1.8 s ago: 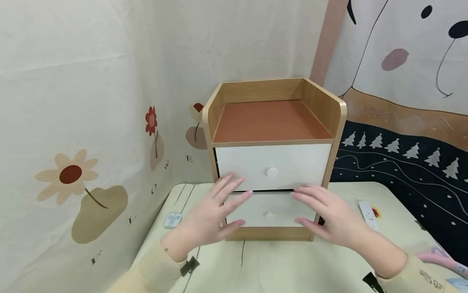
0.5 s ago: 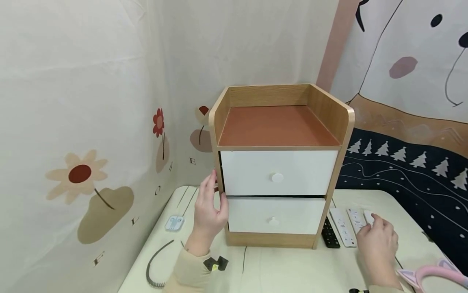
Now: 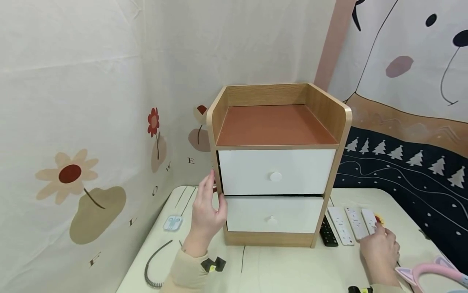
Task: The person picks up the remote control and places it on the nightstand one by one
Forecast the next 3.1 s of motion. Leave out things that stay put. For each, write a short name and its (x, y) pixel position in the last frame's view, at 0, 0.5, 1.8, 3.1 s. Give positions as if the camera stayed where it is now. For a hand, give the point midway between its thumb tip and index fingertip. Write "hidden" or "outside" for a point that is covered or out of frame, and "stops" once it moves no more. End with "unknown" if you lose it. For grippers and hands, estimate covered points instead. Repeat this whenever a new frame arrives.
white remote control: (370, 221) (371, 222) (356, 209) (377, 147)
right hand: (369, 234) (366, 239) (355, 220) (376, 168)

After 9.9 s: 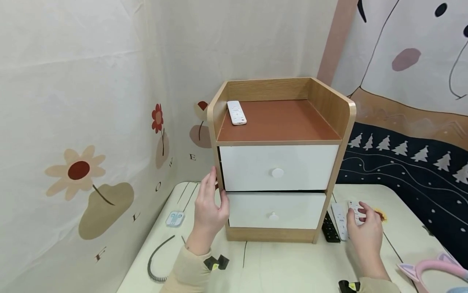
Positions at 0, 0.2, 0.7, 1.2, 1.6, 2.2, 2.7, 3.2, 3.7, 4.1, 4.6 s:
white remote control: (355, 214) (355, 214) (355, 214) (356, 217) (356, 217) (358, 213) (354, 201) (357, 173) (367, 140) (375, 120) (343, 106)
right hand: (352, 207) (354, 210) (356, 218) (353, 227) (353, 227) (354, 221) (350, 210) (354, 186) (364, 156) (373, 140) (345, 132)

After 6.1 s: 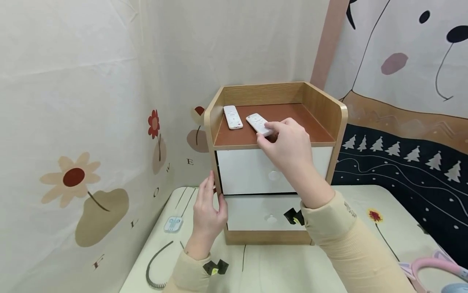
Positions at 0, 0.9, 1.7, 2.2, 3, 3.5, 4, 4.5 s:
right hand: (257, 131) (248, 132) (270, 122) (304, 133) (342, 164) (345, 183) (343, 199) (340, 210)

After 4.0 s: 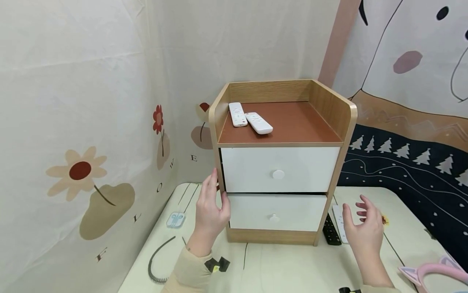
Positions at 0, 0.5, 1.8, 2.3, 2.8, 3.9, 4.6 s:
long white remote control: (341, 224) (341, 224) (342, 223) (343, 223) (344, 222) (346, 185) (354, 154)
right hand: (348, 201) (345, 212) (340, 231) (340, 231) (339, 229) (341, 193) (346, 158)

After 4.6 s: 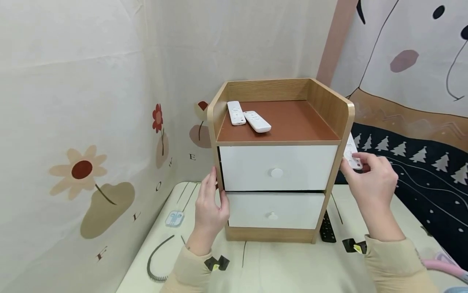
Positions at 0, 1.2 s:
long white remote control: (352, 151) (315, 115)
right hand: (344, 157) (316, 135)

